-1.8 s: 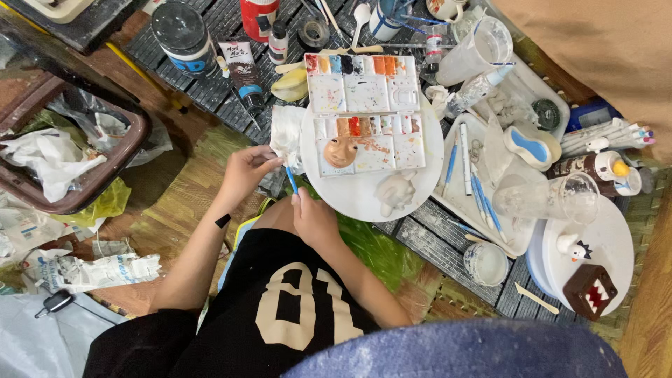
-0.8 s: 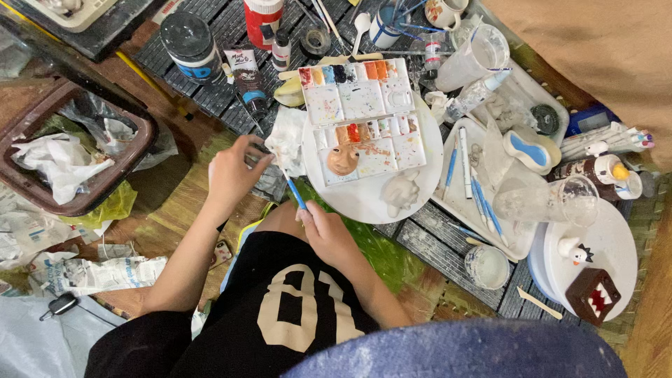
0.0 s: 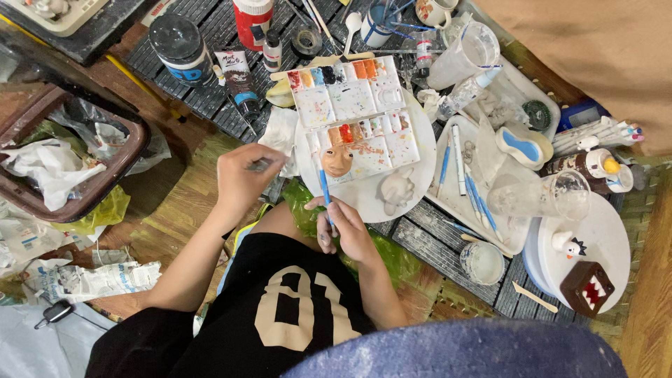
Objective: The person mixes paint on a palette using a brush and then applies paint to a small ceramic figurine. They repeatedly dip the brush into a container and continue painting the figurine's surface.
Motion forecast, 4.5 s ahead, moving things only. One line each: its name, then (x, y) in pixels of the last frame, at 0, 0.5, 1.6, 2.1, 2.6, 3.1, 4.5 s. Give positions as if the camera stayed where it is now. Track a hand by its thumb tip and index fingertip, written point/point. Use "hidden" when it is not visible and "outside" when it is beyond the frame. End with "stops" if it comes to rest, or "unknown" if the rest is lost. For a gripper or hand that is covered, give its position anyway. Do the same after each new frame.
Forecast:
blue double-ended brush tool: (324, 190) (394, 179) (459, 195) (429, 194) (425, 197) (430, 200) (462, 181)
white paint jar with blue and black label: (183, 53) (183, 53) (183, 53) (183, 53) (183, 53) (183, 53) (235, 104)
black jar lid: (175, 38) (175, 38) (175, 38) (175, 38) (175, 38) (175, 38) (253, 97)
small grey clay figurine: (396, 191) (396, 191) (396, 191) (377, 207) (373, 202) (400, 199) (400, 199)
left hand: (281, 158)/(281, 154) (305, 123)/(320, 119) (319, 190)/(322, 185) (361, 217)/(356, 173) (356, 208)/(369, 174) (324, 186)/(327, 161) (264, 123)/(226, 83)
right hand: (333, 204)/(309, 207) (394, 201)/(407, 174) (433, 208)/(426, 201) (399, 209)/(398, 201) (395, 211)/(393, 206) (404, 213)/(403, 203) (451, 205)/(446, 194)

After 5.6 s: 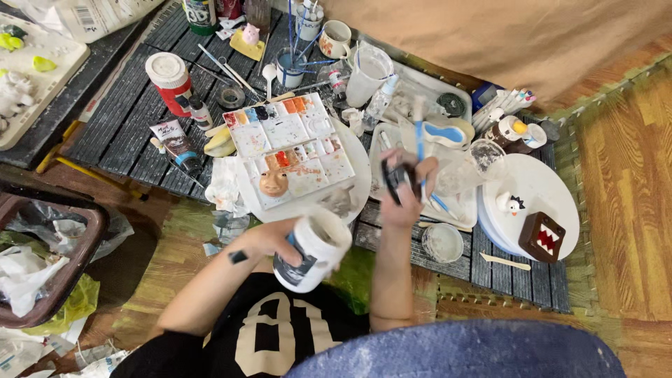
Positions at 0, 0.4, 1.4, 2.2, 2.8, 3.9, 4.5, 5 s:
blue double-ended brush tool: (420, 147) (395, 159) (402, 166) (346, 142) (379, 128) (387, 167) (380, 154) (359, 145)
white paint jar with blue and black label: (311, 251) (204, 206) (208, 204) (185, 182) (209, 185) (177, 163) (186, 152) (186, 152)
black jar lid: (400, 182) (376, 169) (384, 165) (384, 148) stops
white folding paint palette: (289, 149) (289, 149) (289, 149) (302, 131) (309, 131) stops
left hand: (297, 264)/(334, 238) (213, 228)/(219, 178) (219, 227)/(216, 180) (214, 186)/(178, 172) (236, 195)/(205, 173) (211, 169)/(160, 154) (243, 192)/(233, 179) (270, 207)/(273, 171)
right hand: (398, 184)/(414, 177) (370, 163)/(384, 170) (379, 166)/(388, 174) (338, 171)/(333, 148) (347, 153)/(365, 145) (387, 177)/(387, 173) (382, 154)/(383, 149) (357, 146)/(357, 143)

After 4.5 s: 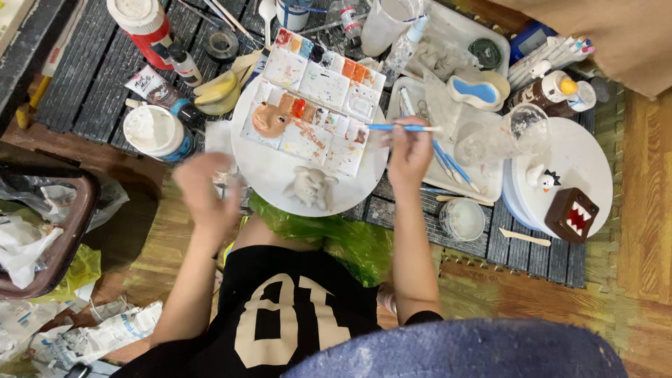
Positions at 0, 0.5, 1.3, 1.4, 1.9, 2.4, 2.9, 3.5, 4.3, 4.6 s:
blue double-ended brush tool: (397, 128) (372, 120) (372, 121) (379, 123) (374, 116) (379, 121) (381, 120) (387, 169) (414, 170) (410, 160)
left hand: (236, 178)/(223, 164) (268, 195)/(269, 154) (266, 188)/(266, 147) (266, 189)/(265, 148) (267, 188)/(266, 148) (266, 188)/(264, 148) (267, 189)/(264, 150) (320, 212)/(318, 191) (228, 163)/(227, 170) (221, 165)/(215, 167)
right hand: (399, 127)/(401, 122) (369, 120)/(370, 116) (370, 121)/(369, 118) (378, 122)/(376, 118) (372, 115)/(372, 114) (379, 119)/(379, 115) (382, 119)/(381, 115) (400, 163)/(397, 156) (426, 169)/(426, 161) (415, 160)/(421, 151)

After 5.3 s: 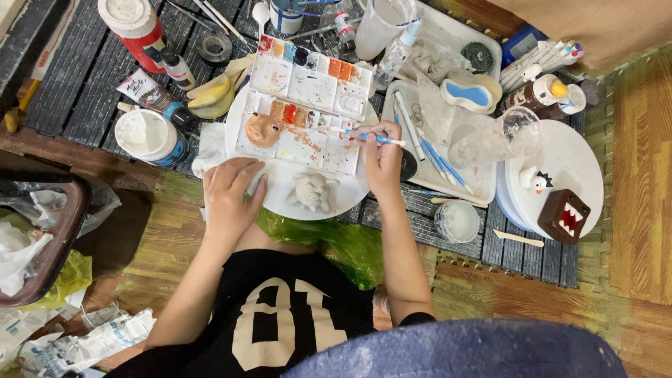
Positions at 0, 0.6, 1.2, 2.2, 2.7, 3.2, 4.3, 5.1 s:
blue double-ended brush tool: (373, 138) (342, 127) (380, 128) (412, 164) (396, 141) (337, 120) (398, 144) (332, 121)
left hand: (264, 179)/(261, 164) (267, 180)/(263, 164) (265, 181)/(260, 165) (256, 182)/(250, 165) stops
right hand: (370, 135)/(374, 128) (328, 132)/(333, 125) (368, 127)/(375, 121) (399, 163)/(403, 168) (394, 132)/(387, 138) (325, 127)/(328, 117) (376, 144)/(388, 145) (323, 126)/(323, 116)

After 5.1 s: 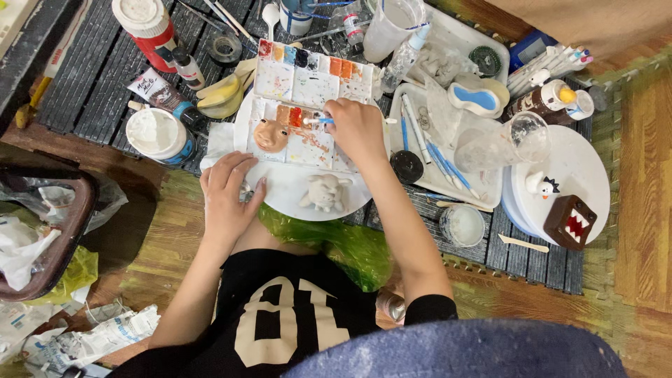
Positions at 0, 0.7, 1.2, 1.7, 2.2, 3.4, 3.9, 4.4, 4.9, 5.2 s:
blue double-ended brush tool: (338, 121) (338, 116) (340, 118) (375, 128) (329, 170) (243, 195) (271, 111) (294, 94) (293, 94) (291, 90)
blue double-ended brush tool: (404, 133) (404, 133) (404, 133) (404, 133) (404, 133) (416, 102) (401, 132) (365, 128) (361, 138) (371, 138)
left hand: (263, 183)/(254, 161) (262, 184)/(253, 162) (261, 183)/(252, 161) (252, 182)/(250, 165) (305, 170)/(309, 168) (274, 182)/(270, 169) (302, 122)/(305, 114) (312, 106)/(320, 101) stops
right hand: (329, 125)/(329, 116) (325, 119)/(327, 110) (332, 120)/(333, 108) (362, 129)/(376, 115) (445, 173)/(462, 158) (414, 109)/(423, 101) (378, 120)/(367, 117) (346, 126)/(348, 127) (344, 131)/(345, 128) (351, 131)/(350, 129)

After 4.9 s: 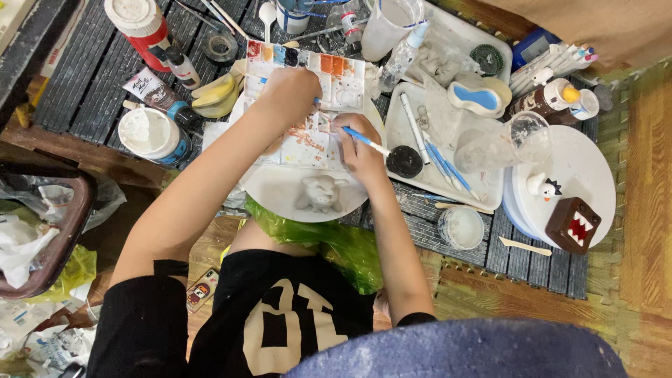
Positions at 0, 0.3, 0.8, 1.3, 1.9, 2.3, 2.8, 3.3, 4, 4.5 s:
blue double-ended brush tool: (289, 91) (286, 87) (264, 100) (180, 196) (211, 189) stops
blue double-ended brush tool: (357, 136) (367, 136) (383, 131) (365, 129) (363, 140) (360, 134) (365, 131) (362, 133) (327, 111) (348, 106)
left hand: (308, 105)/(311, 102) (312, 105)/(312, 97) (295, 110)/(289, 104) (225, 187)/(217, 177) (253, 169)/(241, 165) stops
right hand: (339, 129)/(339, 126) (346, 129)/(345, 127) (360, 124)/(360, 123) (344, 125)/(350, 119) (339, 136)/(344, 130) (341, 129)/(344, 124) (342, 127)/(344, 125) (341, 123)/(341, 118) (314, 120)/(327, 108) (329, 104)/(345, 86)

